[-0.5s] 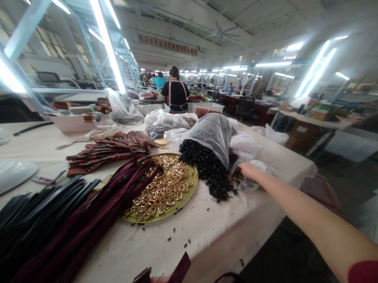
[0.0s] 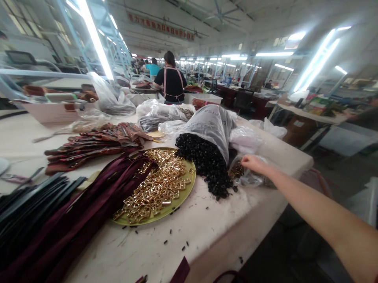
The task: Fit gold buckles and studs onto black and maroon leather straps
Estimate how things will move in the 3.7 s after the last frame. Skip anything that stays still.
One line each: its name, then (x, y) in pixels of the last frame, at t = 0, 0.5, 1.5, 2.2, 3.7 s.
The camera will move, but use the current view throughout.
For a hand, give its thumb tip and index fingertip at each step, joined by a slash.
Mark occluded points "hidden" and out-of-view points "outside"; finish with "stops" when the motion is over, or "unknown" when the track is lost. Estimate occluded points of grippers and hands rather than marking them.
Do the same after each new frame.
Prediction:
brass snap hook: (240, 164) (221, 206) outside hidden hidden
right hand: (241, 163)/(243, 165) (220, 198)/(225, 198) outside unknown

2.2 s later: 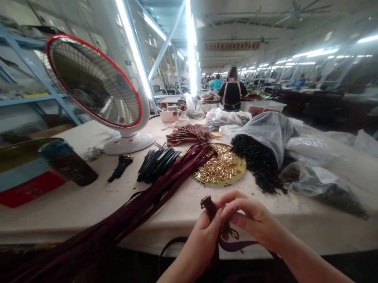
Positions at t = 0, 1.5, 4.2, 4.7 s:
maroon strap with buckle: (210, 209) (220, 209) hidden hidden
maroon strap with buckle: hidden hidden (174, 149) (183, 189)
left hand: (225, 207)/(228, 206) (222, 214)/(218, 215) (176, 154)/(174, 155) (186, 186)/(190, 187)
right hand: (234, 215)/(227, 216) (225, 208)/(219, 209) unknown

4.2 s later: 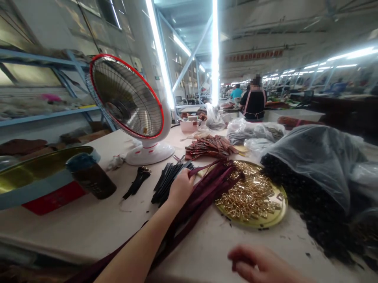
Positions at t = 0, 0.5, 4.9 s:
maroon strap with buckle: (196, 171) (210, 245) hidden
left hand: (198, 177)/(196, 177) (216, 244)/(219, 240) unknown

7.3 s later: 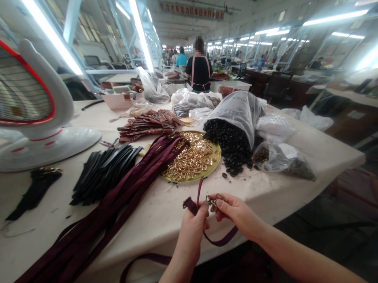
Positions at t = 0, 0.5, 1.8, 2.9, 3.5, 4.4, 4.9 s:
maroon strap with buckle: (193, 208) (194, 209) (194, 215) (186, 220) (184, 224) (182, 233) (178, 231)
brass snap hook: (212, 204) (214, 202) (210, 210) (207, 213) (207, 215) (204, 228) (202, 225)
left hand: (208, 201)/(206, 210) (210, 205)/(209, 207) (216, 214)/(212, 208) (207, 218)/(205, 210) (206, 220)/(205, 217) (203, 233)/(201, 229) (200, 229)/(198, 228)
right hand: (217, 200)/(210, 199) (218, 201)/(216, 201) (215, 207)/(217, 212) (210, 213)/(214, 213) (210, 218)/(213, 218) (211, 227)/(213, 223) (214, 233)/(214, 233)

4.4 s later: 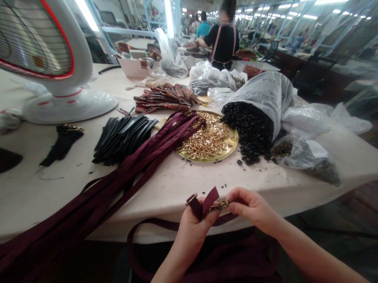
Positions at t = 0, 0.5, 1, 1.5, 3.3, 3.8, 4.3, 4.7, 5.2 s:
maroon strap with buckle: (197, 208) (193, 204) (197, 205) (196, 203) hidden (201, 208) (189, 210) (192, 196) (192, 194)
brass snap hook: (219, 207) (216, 204) (218, 202) (217, 203) hidden (217, 205) (225, 186) (218, 181) (220, 183)
left hand: (219, 211)/(216, 208) (215, 207)/(212, 206) (217, 205)/(216, 208) (214, 200)/(215, 204) unknown
right hand: (228, 208)/(228, 205) (228, 214)/(228, 214) (222, 204)/(222, 202) (222, 203)/(223, 206) (287, 146)/(293, 137) (221, 202)/(222, 202) (227, 183)/(224, 179) (219, 170)/(215, 167) (224, 176)/(218, 166)

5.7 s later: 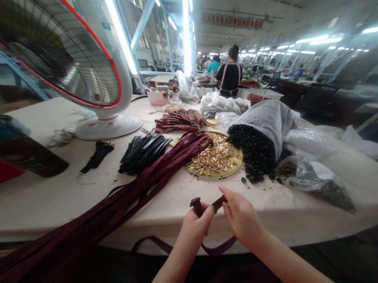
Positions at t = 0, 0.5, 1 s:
maroon strap with buckle: (198, 208) (203, 208) (200, 198)
left hand: (213, 207)/(213, 216) (217, 206)/(220, 217) (201, 194)/(207, 188)
right hand: (228, 203)/(221, 186) (225, 206)/(219, 205) (202, 192)/(201, 200)

